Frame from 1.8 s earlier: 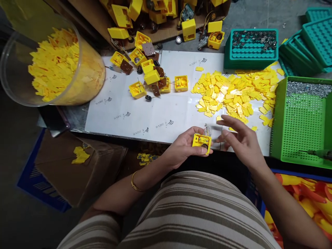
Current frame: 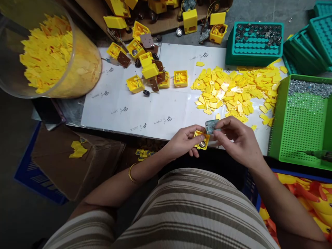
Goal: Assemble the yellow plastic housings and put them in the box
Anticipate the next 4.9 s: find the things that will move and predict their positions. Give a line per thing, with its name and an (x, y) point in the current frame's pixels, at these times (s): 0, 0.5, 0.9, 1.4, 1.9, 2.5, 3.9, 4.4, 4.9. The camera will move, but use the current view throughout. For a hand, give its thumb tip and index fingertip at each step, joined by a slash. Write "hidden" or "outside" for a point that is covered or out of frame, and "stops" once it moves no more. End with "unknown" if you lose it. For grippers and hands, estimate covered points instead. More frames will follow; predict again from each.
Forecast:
yellow plastic housing: (201, 140) (201, 134) (201, 136) (202, 139) (201, 140) (203, 139) (203, 141) (236, 134) (290, 149)
small wired circuit board: (212, 127) (202, 148) (200, 155) (202, 150) (201, 148) (198, 149) (202, 142) (237, 135) hidden
gray electric screwdriver: (325, 156) (325, 156) (325, 156) (325, 156) (325, 156) (325, 156) (325, 156) outside outside
left hand: (207, 137)/(208, 133) (200, 130)/(205, 126) (204, 136)/(206, 130) (202, 143)/(208, 131) (199, 140)/(208, 133) (203, 140)/(210, 134) (206, 141)/(210, 132) (245, 135)/(237, 125) (288, 153)/(300, 153)
right hand: (214, 133)/(216, 129) (210, 149)/(203, 148) (206, 157)/(200, 154) (211, 154)/(200, 147) (210, 152)/(202, 149) (207, 154)/(199, 148) (210, 142)/(207, 139) unknown

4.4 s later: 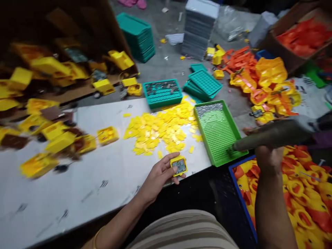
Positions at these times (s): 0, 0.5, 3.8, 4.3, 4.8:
yellow plastic housing: (178, 166) (215, 160) (186, 156) (157, 143) (154, 143)
gray electric screwdriver: (264, 135) (306, 109) (251, 146) stops
left hand: (181, 166)/(179, 154) (214, 164)/(223, 158) (186, 169)/(187, 152) (157, 137)/(163, 133) (154, 136)/(161, 133)

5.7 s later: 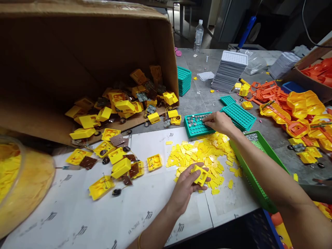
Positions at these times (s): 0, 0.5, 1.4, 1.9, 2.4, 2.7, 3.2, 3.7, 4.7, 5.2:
yellow plastic housing: (200, 175) (199, 174) (185, 162) (186, 165) (196, 170) (189, 164) (186, 167) (191, 168) (196, 173) (199, 177)
silver button battery: hidden hidden hidden hidden (200, 169) (192, 163) hidden hidden hidden hidden
silver button battery: hidden hidden hidden hidden hidden hidden (201, 153) (201, 165) hidden hidden
left hand: (201, 169)/(203, 165) (198, 168)/(201, 164) (188, 161)/(187, 154) (189, 162)/(191, 156) (196, 167)/(198, 160) (188, 161)/(189, 156) (188, 162)/(187, 158) (192, 164)/(190, 159) (202, 175)/(200, 164) (204, 175)/(202, 167)
right hand: (206, 123)/(202, 123) (203, 124)/(200, 123) (194, 159)/(194, 162) (192, 162)/(191, 165) (202, 159)/(198, 150) (209, 126)/(207, 126) (200, 151)/(203, 151) (202, 166)/(200, 162) (202, 170)/(201, 172) (204, 174)/(203, 175)

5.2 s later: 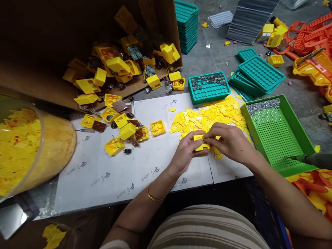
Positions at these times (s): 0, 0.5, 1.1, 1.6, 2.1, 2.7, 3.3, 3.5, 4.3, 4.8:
yellow plastic housing: (201, 142) (201, 143) (196, 138) (196, 139) (193, 139) (196, 140) (197, 141) (199, 145) (203, 160) (203, 169)
silver button battery: hidden hidden hidden hidden hidden hidden (211, 135) (213, 143) hidden hidden
left hand: (206, 140)/(205, 134) (206, 136)/(205, 135) (202, 135)/(200, 131) (200, 132)/(198, 131) (198, 132)/(196, 130) (197, 133)/(198, 131) (202, 136)/(199, 132) (198, 139)/(200, 136) (208, 155)/(207, 149) (210, 167)/(208, 160)
right hand: (207, 139)/(205, 141) (208, 139)/(204, 139) (203, 142)/(203, 142) (208, 137)/(203, 135) (201, 139)/(197, 136) (204, 140)/(200, 138) (213, 138)/(212, 135) (214, 146)/(211, 139) (209, 159)/(209, 159) (210, 171)/(212, 170)

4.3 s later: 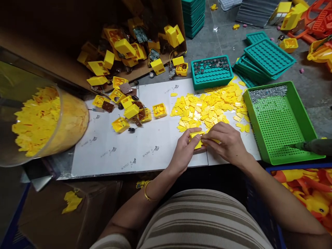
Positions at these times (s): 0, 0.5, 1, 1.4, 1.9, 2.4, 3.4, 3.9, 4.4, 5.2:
yellow plastic housing: (197, 140) (197, 148) (196, 145) (197, 145) (199, 144) (199, 144) (203, 145) (202, 143) (219, 146) (234, 147)
gray electric screwdriver: (319, 147) (319, 147) (319, 147) (319, 147) (319, 147) (319, 147) (319, 147) (319, 147) outside outside
flat yellow battery cover: hidden hidden hidden hidden hidden (218, 120) (203, 143) (204, 142) (221, 145) (236, 147)
left hand: (202, 135)/(202, 131) (203, 145)/(202, 141) (195, 139)/(197, 137) (197, 141)/(199, 135) (201, 145)/(195, 137) (202, 144)/(199, 136) (201, 141)/(203, 135) (201, 139)/(202, 135) (224, 144)/(221, 139) (241, 144)/(236, 142)
right hand: (203, 139)/(203, 140) (202, 150)/(205, 149) (206, 142)/(203, 135) (201, 151)/(198, 144) (214, 128)/(214, 124) (220, 121)/(217, 120) (207, 145)/(206, 144) unknown

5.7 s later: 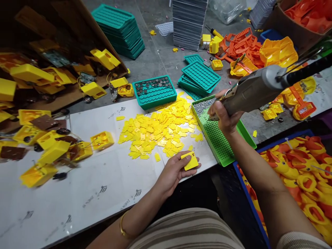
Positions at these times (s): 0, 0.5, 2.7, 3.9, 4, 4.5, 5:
gray electric screwdriver: (254, 91) hidden hidden (205, 192) stops
yellow plastic housing: (102, 141) (102, 141) outside (97, 193) (111, 182) (134, 188) (133, 189)
small wired circuit board: hidden hidden outside (125, 180) (131, 170) (143, 171) (148, 183)
left hand: (192, 156)/(192, 154) (194, 158)/(195, 155) outside (89, 223)/(102, 178) (114, 201)/(111, 173) (123, 189)/(131, 177) (137, 197)/(134, 180)

